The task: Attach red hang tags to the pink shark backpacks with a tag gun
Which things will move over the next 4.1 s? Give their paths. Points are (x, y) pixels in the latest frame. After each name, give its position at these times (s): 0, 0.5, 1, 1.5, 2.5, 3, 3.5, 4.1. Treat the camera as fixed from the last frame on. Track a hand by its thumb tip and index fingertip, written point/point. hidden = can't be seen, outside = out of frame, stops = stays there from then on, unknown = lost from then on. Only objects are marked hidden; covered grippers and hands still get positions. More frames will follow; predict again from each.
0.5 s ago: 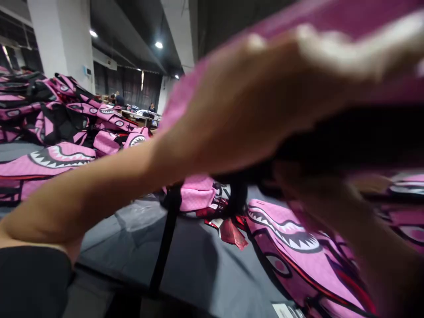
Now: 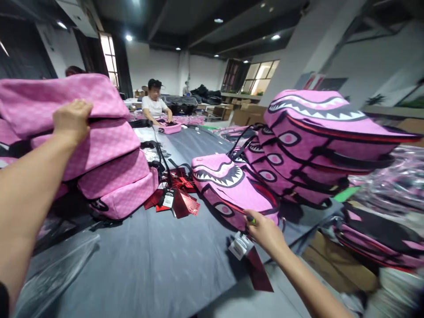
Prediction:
pink shark backpack: (232, 190) (232, 187) outside outside outside (187, 288) (157, 301) (116, 317)
green pen-shaped tool: (252, 221) (252, 215) hidden (234, 258) outside outside outside (198, 315)
left hand: (87, 116)/(87, 106) (111, 146)/(114, 120) (179, 248)/(176, 236) outside (30, 312)/(21, 287) unknown
right hand: (249, 220)/(241, 211) (227, 207)/(229, 205) outside (223, 249)/(221, 250) outside outside unknown

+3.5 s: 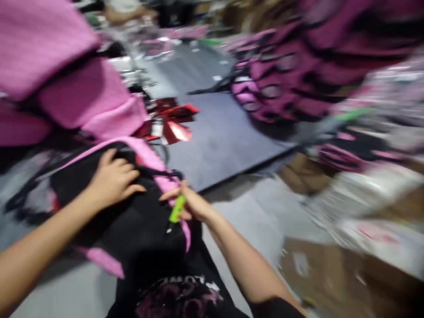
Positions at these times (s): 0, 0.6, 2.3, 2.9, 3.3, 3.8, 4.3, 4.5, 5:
pink shark backpack: (143, 194) (109, 203) (105, 182) (113, 223) (113, 262) (148, 245) (153, 227) (153, 223) (148, 211)
green pen-shaped tool: (167, 198) (173, 192) hidden (163, 190) (185, 230) (160, 231) (167, 200) (165, 193) (159, 189)

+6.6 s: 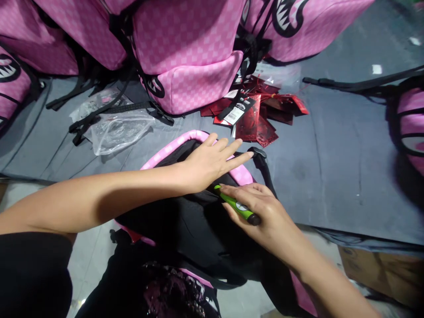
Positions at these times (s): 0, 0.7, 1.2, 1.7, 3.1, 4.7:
pink shark backpack: (202, 216) (193, 211) (191, 190) (193, 209) (202, 228) (191, 222)
green pen-shaped tool: (237, 206) (227, 200) (227, 197) (227, 194) (227, 201) (202, 189)
left hand: (221, 167)/(250, 153) (227, 163)/(246, 151) (223, 156)/(247, 150) (217, 158)/(237, 145) (173, 160)/(199, 123) (174, 154)/(196, 125)
right hand: (227, 202)/(217, 191) (220, 193)/(210, 190) unknown

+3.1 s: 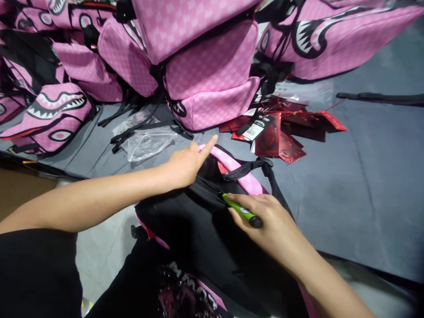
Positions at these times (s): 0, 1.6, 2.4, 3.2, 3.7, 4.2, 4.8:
pink shark backpack: (215, 234) (204, 226) (197, 220) (152, 179) (161, 192) (161, 210) (116, 226)
green pen-shaped tool: (241, 210) (216, 195) (358, 179) hidden hidden (169, 131) (151, 195)
small black card: hidden hidden hidden hidden hidden (155, 132) (128, 183)
left hand: (192, 168)/(216, 138) (192, 163)/(213, 139) (163, 183)/(189, 154) (139, 185)/(149, 161) (140, 181)/(140, 159) (140, 183)/(144, 154) (121, 185)/(124, 184)
right hand: (230, 206)/(224, 198) (204, 188)/(203, 184) (275, 158)/(262, 156) (151, 143)/(151, 138) (154, 145)/(156, 149) (157, 134)/(160, 133) (142, 184)/(138, 186)

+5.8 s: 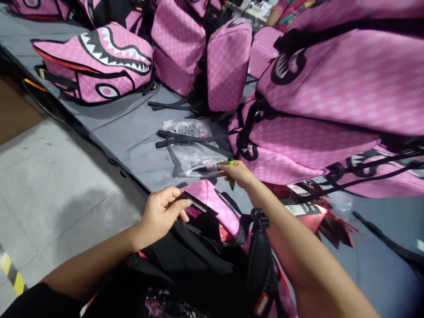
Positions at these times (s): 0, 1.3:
pink shark backpack: (205, 261) (198, 276)
left hand: (189, 200)/(186, 205) (178, 231)/(174, 204)

